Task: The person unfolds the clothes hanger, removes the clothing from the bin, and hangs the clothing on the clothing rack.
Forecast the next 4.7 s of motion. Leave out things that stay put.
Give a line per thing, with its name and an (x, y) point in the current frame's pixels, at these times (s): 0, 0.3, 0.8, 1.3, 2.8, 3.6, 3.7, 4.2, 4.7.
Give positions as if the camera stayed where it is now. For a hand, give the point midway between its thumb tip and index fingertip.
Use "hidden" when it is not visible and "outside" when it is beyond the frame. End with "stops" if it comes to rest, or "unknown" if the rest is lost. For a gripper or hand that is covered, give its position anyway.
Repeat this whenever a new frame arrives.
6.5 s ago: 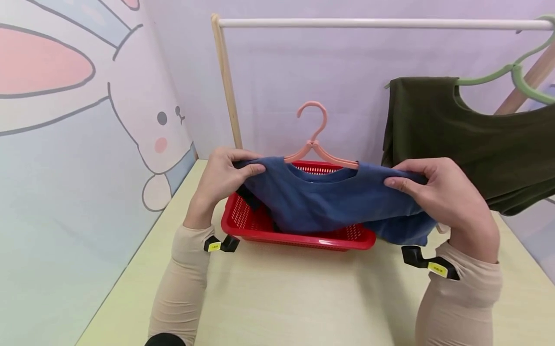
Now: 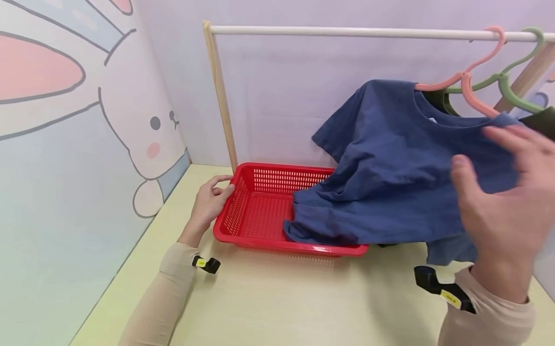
blue T-shirt: (416, 173) (416, 173) (416, 173) (427, 171) (429, 165) (426, 166) stops
right hand: (474, 142) (374, 175) (353, 191) (356, 200) (371, 187) (425, 172) (426, 173) (431, 170) (422, 165)

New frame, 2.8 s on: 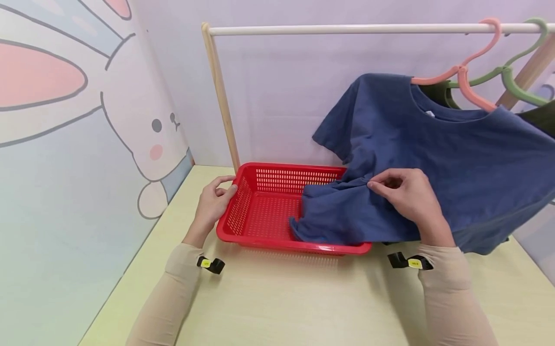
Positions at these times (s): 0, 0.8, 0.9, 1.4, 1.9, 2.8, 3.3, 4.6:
right hand: (374, 185) (427, 169) (429, 170) (434, 166) (424, 161) (373, 168) (349, 185) (349, 199)

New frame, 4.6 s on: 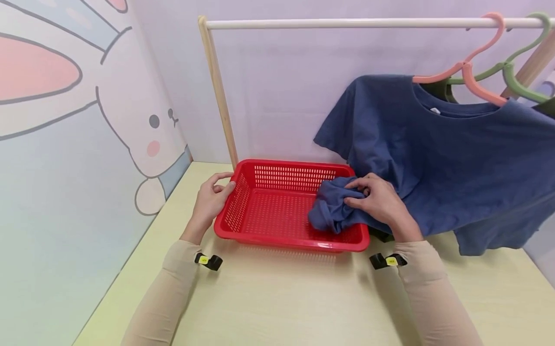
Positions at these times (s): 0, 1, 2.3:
blue T-shirt: (429, 165) (433, 164) (434, 152)
right hand: (348, 197) (367, 180) (447, 148)

